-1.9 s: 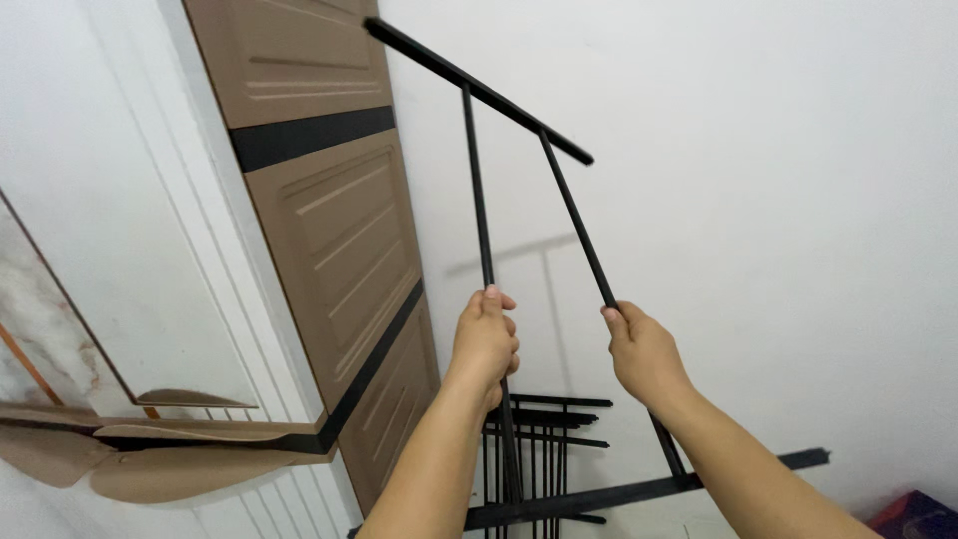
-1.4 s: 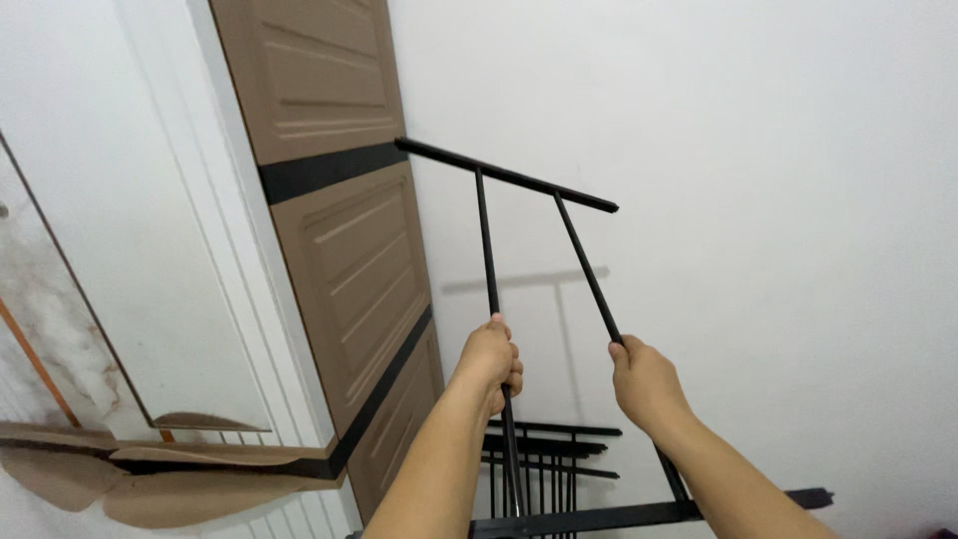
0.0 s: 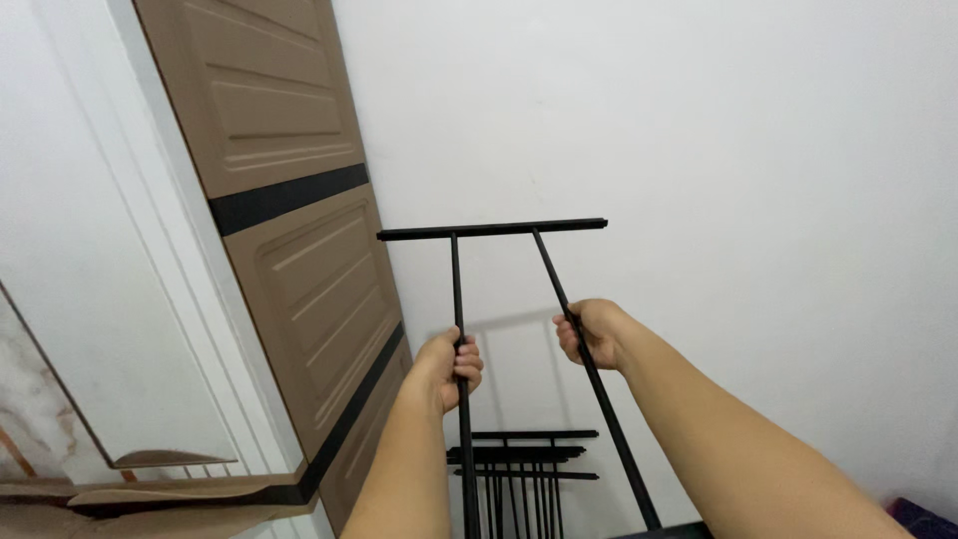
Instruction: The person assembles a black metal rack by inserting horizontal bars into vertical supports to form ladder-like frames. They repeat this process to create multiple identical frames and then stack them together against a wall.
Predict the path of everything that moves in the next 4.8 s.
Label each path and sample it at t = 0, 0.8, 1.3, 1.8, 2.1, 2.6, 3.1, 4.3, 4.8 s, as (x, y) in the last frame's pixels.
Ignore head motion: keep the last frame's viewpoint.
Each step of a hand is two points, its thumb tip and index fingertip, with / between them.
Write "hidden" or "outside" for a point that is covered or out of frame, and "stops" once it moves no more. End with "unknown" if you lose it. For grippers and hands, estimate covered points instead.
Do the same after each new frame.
black ladder-like rack frame: (519, 352) (533, 371) (532, 375) (531, 365) (529, 380) (531, 380) (532, 369) (525, 318) (535, 290)
left hand: (452, 328)/(468, 340) (486, 364)/(479, 385) (484, 360)/(481, 383) (475, 336)/(475, 356) (485, 360)/(476, 376) (485, 365)/(471, 374) (493, 359)/(477, 367) (478, 309)/(479, 311) (468, 264)/(477, 265)
right hand: (572, 308)/(559, 322) (581, 357)/(580, 356) (573, 362)/(574, 358) (558, 334)/(562, 346) (576, 375)/(576, 371) (572, 364)/(574, 369) (572, 342)/(572, 350) (577, 295)/(580, 283) (580, 286)/(579, 250)

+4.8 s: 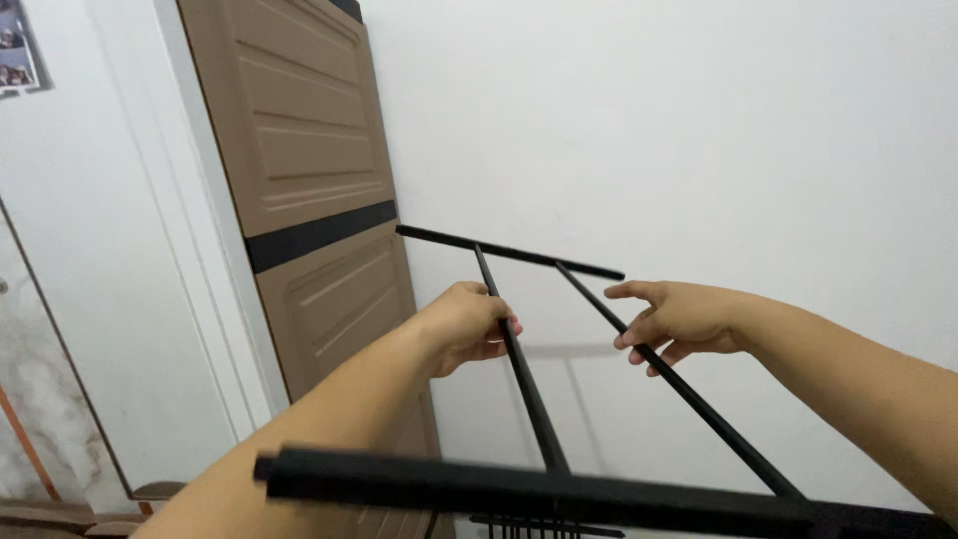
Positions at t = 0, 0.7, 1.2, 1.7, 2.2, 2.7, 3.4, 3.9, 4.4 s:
black ladder-like rack frame: (569, 337) (565, 323) (568, 323) (580, 362) (620, 434) (620, 495) outside outside outside
left hand: (503, 309)/(512, 311) (488, 299)/(499, 309) (477, 305)/(498, 312) (533, 336)/(519, 336) (595, 376)/(570, 358) (563, 373)/(581, 389) (537, 503)/(544, 517) outside outside
right hand: (615, 335)/(613, 298) (633, 321)/(618, 313) (623, 315)/(617, 319) (641, 349)/(636, 359) (674, 427)/(672, 437) (678, 475)/(672, 479) (694, 485)/(670, 514) outside outside

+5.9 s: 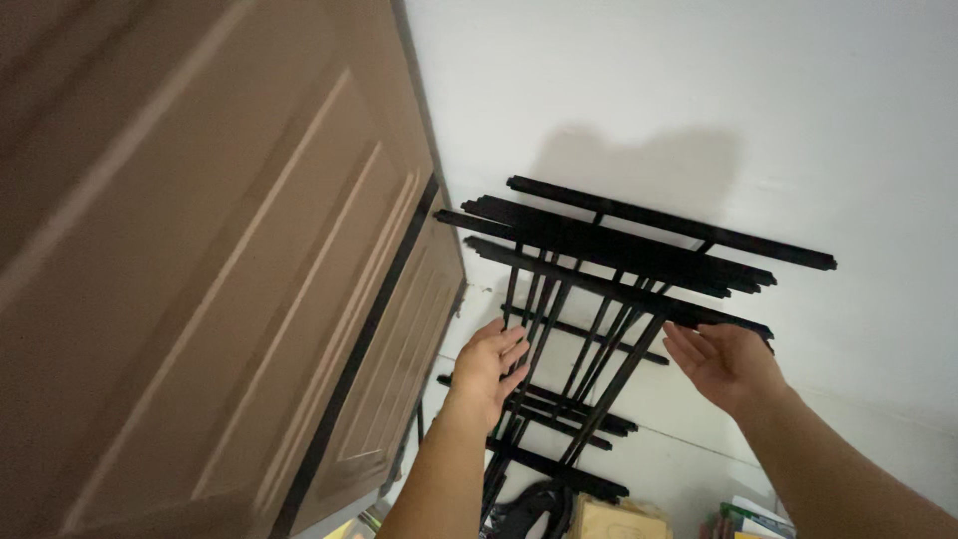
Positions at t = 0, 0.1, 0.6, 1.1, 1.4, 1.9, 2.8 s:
left hand: (506, 334)/(500, 320) (511, 336)/(499, 323) (504, 347)/(497, 328) (473, 331)/(485, 319) (462, 408)/(473, 389) (470, 532)/(470, 505) outside
right hand: (706, 327)/(694, 326) (711, 326)/(696, 331) (766, 327)/(756, 325) (846, 304)/(801, 295) outside/(896, 362) outside outside

